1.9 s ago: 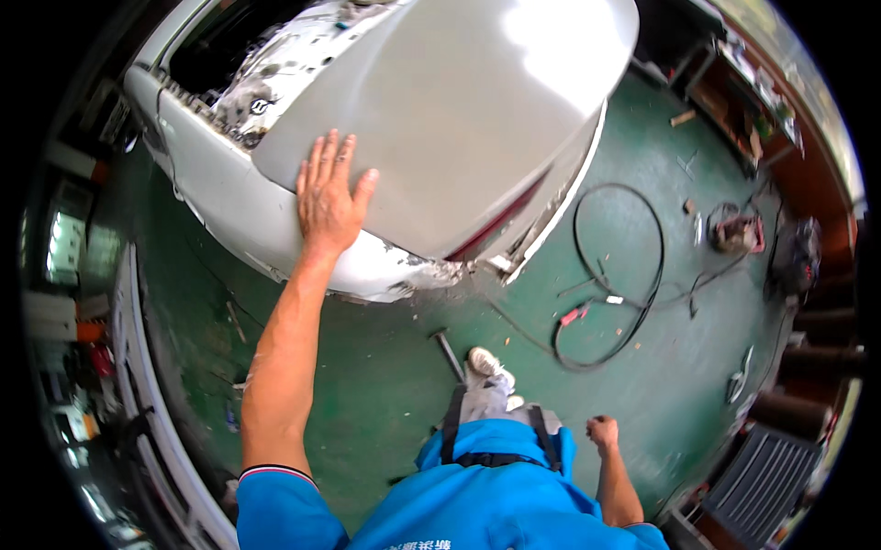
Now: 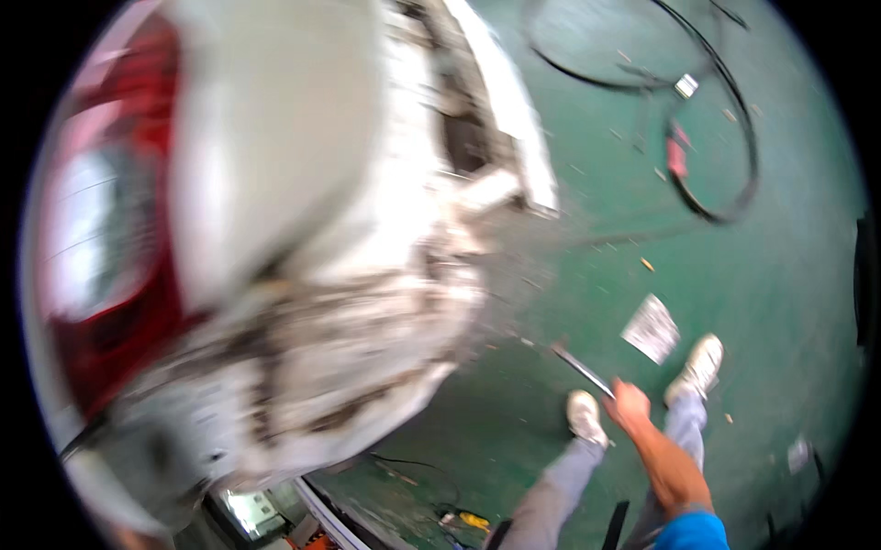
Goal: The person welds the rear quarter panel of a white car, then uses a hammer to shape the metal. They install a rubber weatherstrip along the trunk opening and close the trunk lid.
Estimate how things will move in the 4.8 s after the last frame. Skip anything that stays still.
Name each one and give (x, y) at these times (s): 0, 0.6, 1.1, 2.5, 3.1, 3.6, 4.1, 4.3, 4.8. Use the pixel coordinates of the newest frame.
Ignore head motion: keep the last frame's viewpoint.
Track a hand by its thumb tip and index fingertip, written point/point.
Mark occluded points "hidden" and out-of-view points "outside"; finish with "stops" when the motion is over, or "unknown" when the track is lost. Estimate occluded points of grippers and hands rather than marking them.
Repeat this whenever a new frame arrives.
steel hammer with dark handle: (589, 375) hidden outside hidden hidden outside hidden hidden outside
right hand: (604, 402)/(618, 397) outside outside/(308, 525) (263, 535)/(265, 522) outside/(288, 546) (277, 547)/(269, 535) outside outside/(258, 546) (272, 538)/(283, 526)

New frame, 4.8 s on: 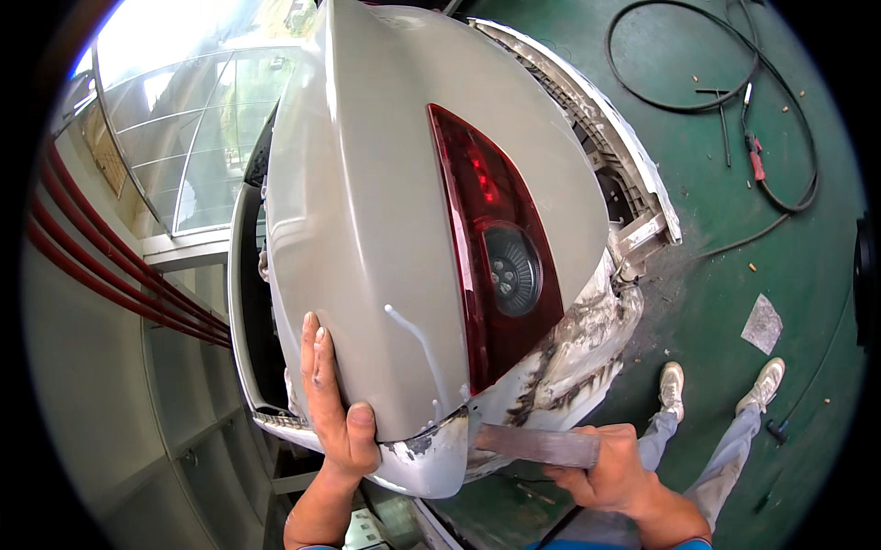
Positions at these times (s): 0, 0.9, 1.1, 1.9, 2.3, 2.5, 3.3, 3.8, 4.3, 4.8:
steel hammer with dark handle: (551, 455) (549, 462) (534, 455) (560, 451) (553, 452) (543, 455) (622, 436) (575, 468) (536, 459) (593, 471)
left hand: (359, 407)/(322, 329) (364, 406)/(324, 330) (366, 403)/(326, 330) (374, 401)/(330, 330) (374, 400)/(331, 331) (374, 400)/(330, 330) (382, 395)/(329, 322) (415, 377)/(350, 285) (413, 380)/(349, 286) unknown
right hand: (543, 470)/(562, 450) (540, 470)/(549, 450) (541, 464)/(544, 461) (554, 473)/(545, 455) (545, 479)/(538, 463) (541, 482)/(538, 464) (597, 477)/(611, 442) (545, 508)/(580, 445) (516, 497)/(547, 446) (529, 509)/(571, 462)

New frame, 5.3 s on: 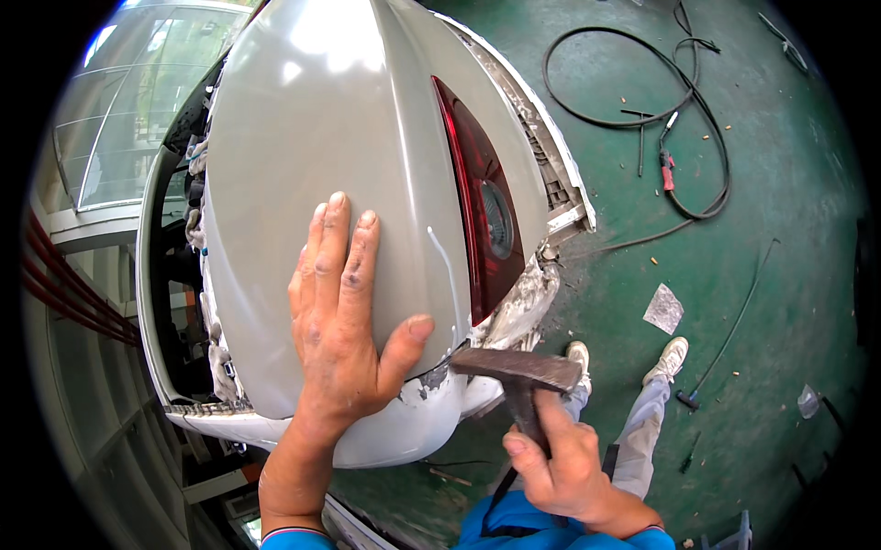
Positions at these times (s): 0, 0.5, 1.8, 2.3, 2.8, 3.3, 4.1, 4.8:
steel hammer with dark handle: (520, 396) (514, 395) (591, 384) (527, 394) (539, 400) (529, 408) (554, 405) (516, 401)
right hand: (508, 438)/(525, 397) (503, 436)/(525, 388) (579, 407)/(595, 361) (512, 424)/(521, 398) (495, 418)/(517, 405) (490, 419)/(511, 408) (529, 426)/(526, 403) (485, 418)/(496, 389)

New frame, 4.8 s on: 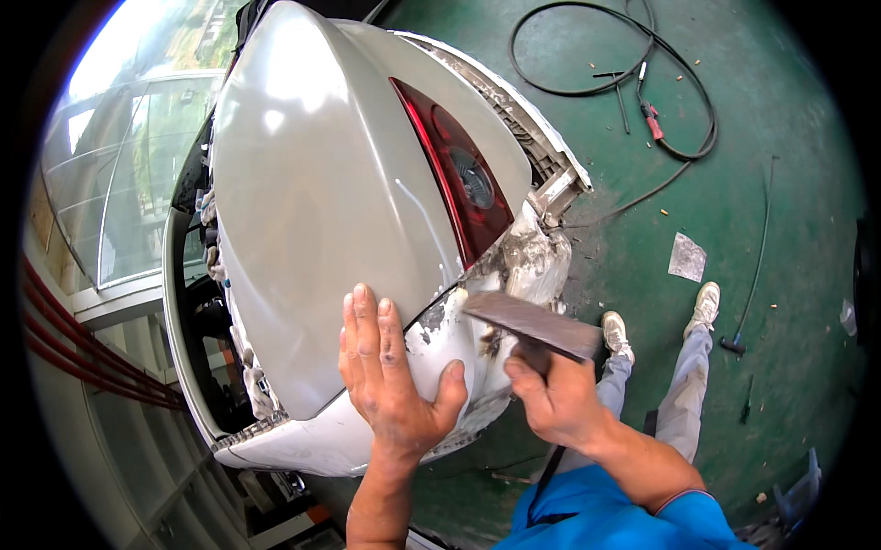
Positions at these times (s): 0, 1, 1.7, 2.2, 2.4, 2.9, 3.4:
steel hammer with dark handle: (533, 345) (547, 357) (547, 354) (561, 335) (554, 329) (544, 330) (559, 321)
right hand: (504, 368)/(509, 337) (501, 372)/(514, 349) (504, 367)/(508, 347) (514, 354)/(522, 324) (516, 351)/(523, 332) (508, 352)/(521, 353) (515, 344)/(530, 347)

